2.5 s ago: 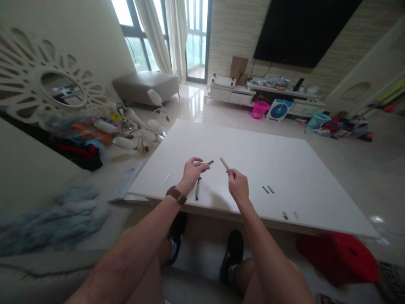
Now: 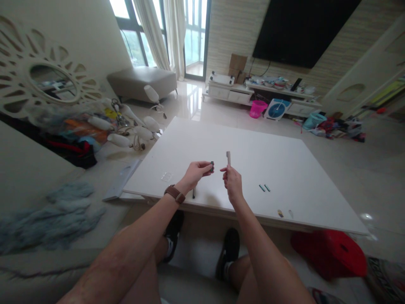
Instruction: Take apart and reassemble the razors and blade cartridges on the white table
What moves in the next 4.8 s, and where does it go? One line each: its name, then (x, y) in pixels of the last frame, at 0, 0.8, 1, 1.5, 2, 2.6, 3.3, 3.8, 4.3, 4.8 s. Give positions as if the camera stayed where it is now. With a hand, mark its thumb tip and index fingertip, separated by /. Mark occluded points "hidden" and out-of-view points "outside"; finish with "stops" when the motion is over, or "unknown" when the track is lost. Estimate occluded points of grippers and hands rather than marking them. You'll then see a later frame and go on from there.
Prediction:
small beige cleaning brush: (229, 165) (221, 171) (226, 167) (226, 167) (223, 171) (227, 168) (220, 173) (223, 171) stops
left hand: (215, 166)/(214, 167) (210, 167)/(211, 165) (209, 167)/(210, 165) stops
right hand: (228, 165)/(219, 173) (222, 171)/(220, 176) (223, 170)/(221, 175) (224, 171)/(222, 175) (224, 172)/(222, 175) (226, 172)/(223, 175) (224, 173)/(221, 178) stops

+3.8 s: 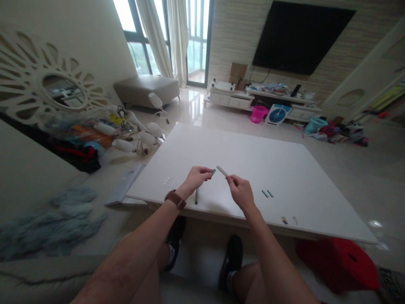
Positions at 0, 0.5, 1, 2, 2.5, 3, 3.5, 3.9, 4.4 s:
green blade cartridge: (213, 171) (211, 173) (211, 173) (212, 171) (213, 172) (212, 173) (207, 169) (220, 195) (220, 197)
small beige cleaning brush: (226, 176) (224, 177) (228, 176) (226, 177) (222, 182) (224, 177) (237, 170) (236, 177) (243, 185)
left hand: (213, 175)/(215, 173) (212, 175)/(214, 173) (211, 175)/(213, 174) (212, 175)/(214, 174) (212, 175)/(214, 174) (212, 175)/(214, 173) (209, 174)/(209, 172) (218, 198)/(219, 194) (216, 197)/(216, 194)
right hand: (227, 177)/(225, 182) (226, 179)/(224, 184) (226, 179)/(226, 186) (228, 178)/(227, 185) (227, 178)/(226, 184) (228, 177)/(225, 181) (233, 175)/(230, 177) (231, 180)/(229, 181) (240, 186)/(236, 182)

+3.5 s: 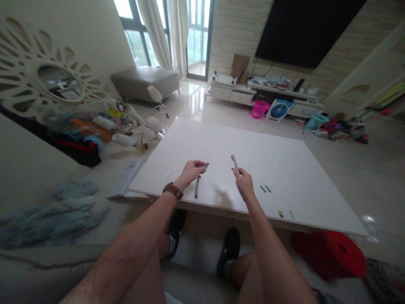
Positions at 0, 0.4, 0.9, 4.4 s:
green blade cartridge: (207, 165) (218, 190) (216, 191) (216, 195)
small beige cleaning brush: (237, 166) (233, 172) (237, 178) (232, 193)
left hand: (209, 170)/(209, 168) (217, 193)/(218, 190) (215, 192)/(215, 189) unknown
right hand: (232, 171)/(229, 173) (230, 176)/(228, 176) (239, 181)/(235, 178) unknown

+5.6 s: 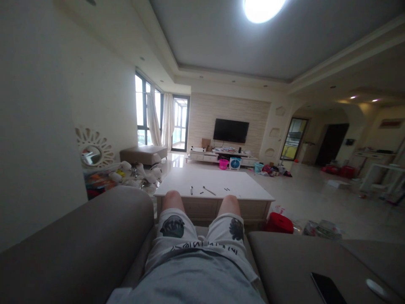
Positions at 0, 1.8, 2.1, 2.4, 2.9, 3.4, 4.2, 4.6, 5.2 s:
green blade cartridge: (201, 193) (201, 193) (201, 193) (201, 193) (201, 193) (201, 192) (205, 180) (205, 174) (205, 172)

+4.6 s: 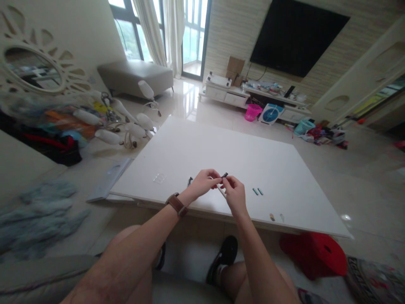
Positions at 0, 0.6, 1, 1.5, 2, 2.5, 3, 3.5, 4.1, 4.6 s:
left hand: (223, 180)/(221, 181) (224, 178)/(224, 179) (225, 179)/(224, 180) (227, 181)/(224, 182) (229, 182)/(226, 183) (229, 182)/(227, 183) (230, 182)/(230, 183) (231, 183)/(231, 184) (233, 184)/(232, 187) (233, 184)/(233, 187)
right hand: (223, 178)/(220, 181) (225, 177)/(222, 175) (225, 177)/(223, 176) (227, 177)/(225, 177) (230, 178)/(225, 178) (230, 178)/(226, 179) (229, 177)/(228, 179) (231, 178)/(230, 181) stops

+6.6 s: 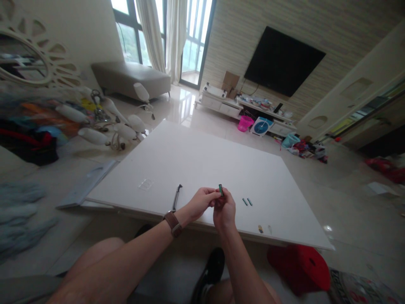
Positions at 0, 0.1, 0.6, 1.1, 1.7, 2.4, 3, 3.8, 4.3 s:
left hand: (224, 194)/(220, 201) (223, 194)/(220, 201) (223, 196)/(221, 200) (222, 193)/(220, 199) (219, 188)/(219, 195) (215, 187)/(214, 193) stops

